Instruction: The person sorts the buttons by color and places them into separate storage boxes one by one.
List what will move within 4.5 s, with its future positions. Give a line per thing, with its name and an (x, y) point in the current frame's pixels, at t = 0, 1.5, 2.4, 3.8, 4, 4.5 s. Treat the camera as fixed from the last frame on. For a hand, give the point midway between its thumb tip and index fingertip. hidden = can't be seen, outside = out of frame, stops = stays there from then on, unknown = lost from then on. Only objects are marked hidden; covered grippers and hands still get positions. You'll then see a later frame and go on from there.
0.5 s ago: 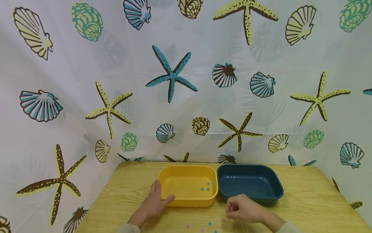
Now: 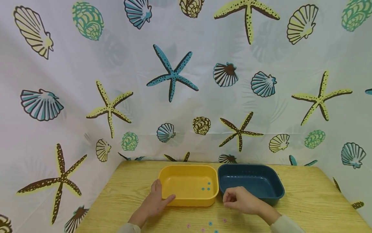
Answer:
small blue button: (224, 206) (211, 189) (209, 181) (206, 176) (206, 186) (206, 186)
right hand: (210, 195) (199, 181) (197, 174) (194, 169) (194, 169) (196, 171)

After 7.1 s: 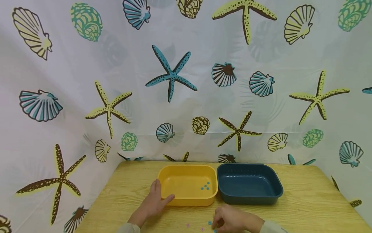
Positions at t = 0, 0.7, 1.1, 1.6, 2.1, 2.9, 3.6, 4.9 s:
small blue button: (216, 231) (216, 231) (216, 231) (216, 224) (217, 216) (213, 196) (206, 188) (200, 179)
right hand: (202, 218) (202, 218) (203, 219) (204, 216) (205, 205) (200, 188) (194, 180) (188, 172)

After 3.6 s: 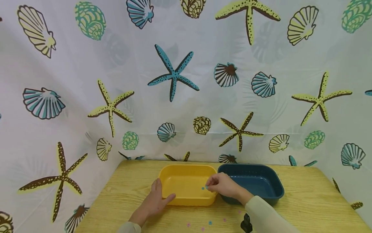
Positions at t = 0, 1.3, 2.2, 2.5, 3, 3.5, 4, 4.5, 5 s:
small blue button: (207, 188) (201, 179) (199, 194) stops
right hand: (195, 180) (189, 172) (191, 172) (195, 176) (198, 187) (201, 200) (200, 208) (198, 211) (197, 212)

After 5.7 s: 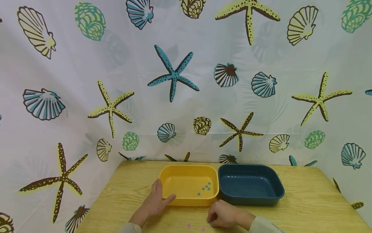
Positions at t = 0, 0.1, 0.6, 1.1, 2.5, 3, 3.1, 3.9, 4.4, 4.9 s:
small blue button: (210, 222) (210, 222) hidden hidden (205, 196) (203, 191) (203, 191) (197, 184) (194, 183) (192, 195)
right hand: (197, 213) (198, 213) (201, 211) (201, 205) (193, 186) (191, 183) (191, 183) (186, 176) stops

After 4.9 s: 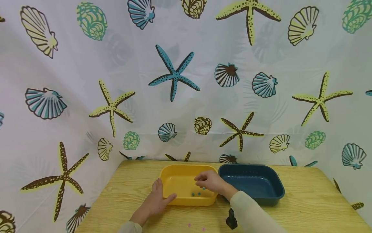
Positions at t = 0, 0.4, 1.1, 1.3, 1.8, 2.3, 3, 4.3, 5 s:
left hand: (160, 179) (160, 178) (165, 175) (172, 176) (186, 200) (185, 211) (183, 215) (181, 214) (194, 202)
right hand: (185, 175) (190, 175) (211, 173) (220, 172) (243, 174) (253, 176) (256, 178) (256, 178) unknown

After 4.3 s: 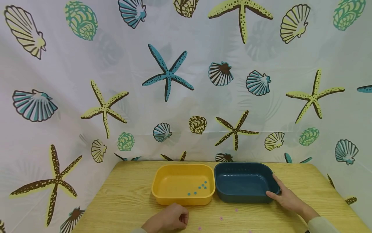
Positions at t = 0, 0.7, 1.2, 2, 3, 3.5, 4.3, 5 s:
small pink button: hidden hidden (213, 190) (220, 183) (219, 177) (219, 176) (219, 185) (219, 185)
left hand: (177, 214) (189, 202) (201, 184) (208, 176) (207, 172) (207, 169) (207, 174) (206, 194)

